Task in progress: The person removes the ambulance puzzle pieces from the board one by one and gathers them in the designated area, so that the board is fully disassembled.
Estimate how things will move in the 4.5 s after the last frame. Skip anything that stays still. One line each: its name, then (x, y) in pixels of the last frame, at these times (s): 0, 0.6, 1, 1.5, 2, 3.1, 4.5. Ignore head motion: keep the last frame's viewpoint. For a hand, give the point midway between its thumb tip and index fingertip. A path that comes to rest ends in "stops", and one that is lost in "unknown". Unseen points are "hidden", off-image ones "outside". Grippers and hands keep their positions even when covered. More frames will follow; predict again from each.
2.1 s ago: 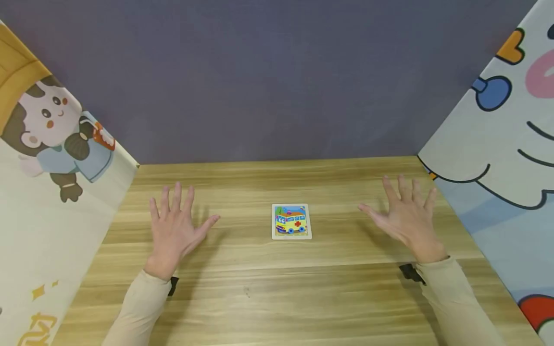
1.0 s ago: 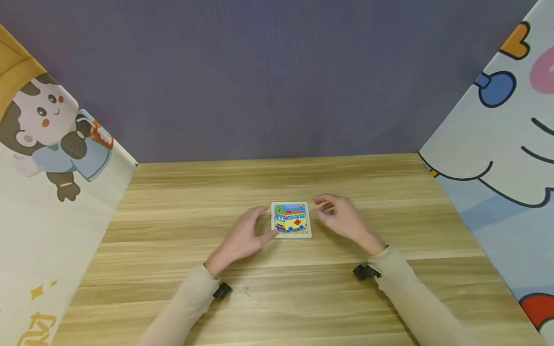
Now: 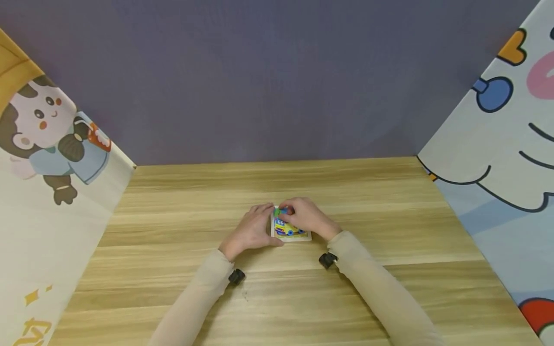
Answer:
green tree puzzle piece: (278, 211) (280, 212) (280, 211) (280, 211) (280, 211) (284, 208) (329, 200)
right hand: (280, 213) (280, 219) (280, 220) (280, 212) (281, 212) (288, 207) (334, 199)

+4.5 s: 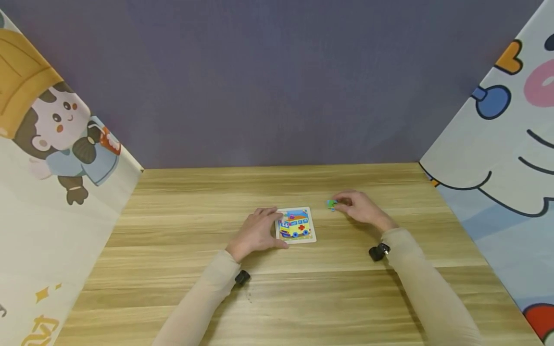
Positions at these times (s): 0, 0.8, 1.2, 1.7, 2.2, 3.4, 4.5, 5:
green tree puzzle piece: (332, 204) (342, 199) stops
right hand: (336, 203) (347, 199) (347, 198) (339, 202) (327, 206) (296, 216) (287, 218) (287, 216)

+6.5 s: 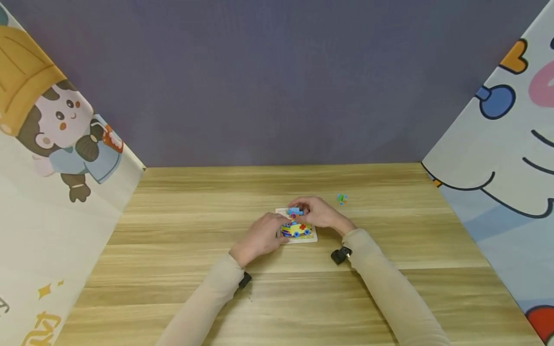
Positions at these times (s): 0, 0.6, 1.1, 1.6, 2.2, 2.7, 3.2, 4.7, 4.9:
blue sky puzzle piece with red siren: (295, 211) (300, 211) (305, 209) (316, 208) (332, 206) (345, 201) (356, 199) stops
right hand: (293, 215) (300, 213) (307, 211) (317, 210) (334, 207) (348, 203) (359, 200) stops

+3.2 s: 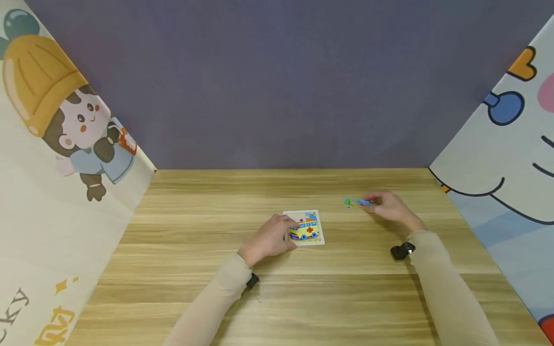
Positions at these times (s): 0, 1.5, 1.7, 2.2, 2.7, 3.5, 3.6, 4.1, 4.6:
right hand: (366, 204) (365, 204) (365, 204) (365, 203) (356, 204) (330, 212) (326, 214) (313, 215) (311, 215)

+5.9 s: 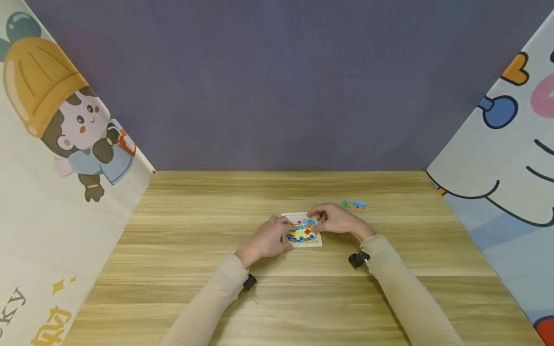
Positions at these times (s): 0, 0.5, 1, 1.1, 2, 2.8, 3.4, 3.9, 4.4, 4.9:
blue and orange corner puzzle piece: (309, 222) (310, 222) (312, 218) (313, 217) (326, 211) (355, 206) (370, 204) (374, 204) stops
right hand: (311, 225) (312, 225) (315, 221) (316, 220) (330, 214) (359, 208) (374, 207) stops

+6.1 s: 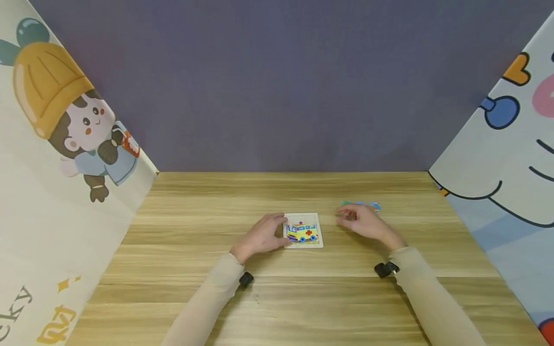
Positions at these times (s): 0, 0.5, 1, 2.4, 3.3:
right hand: (339, 218) (328, 221) (317, 224) (296, 232) (295, 230)

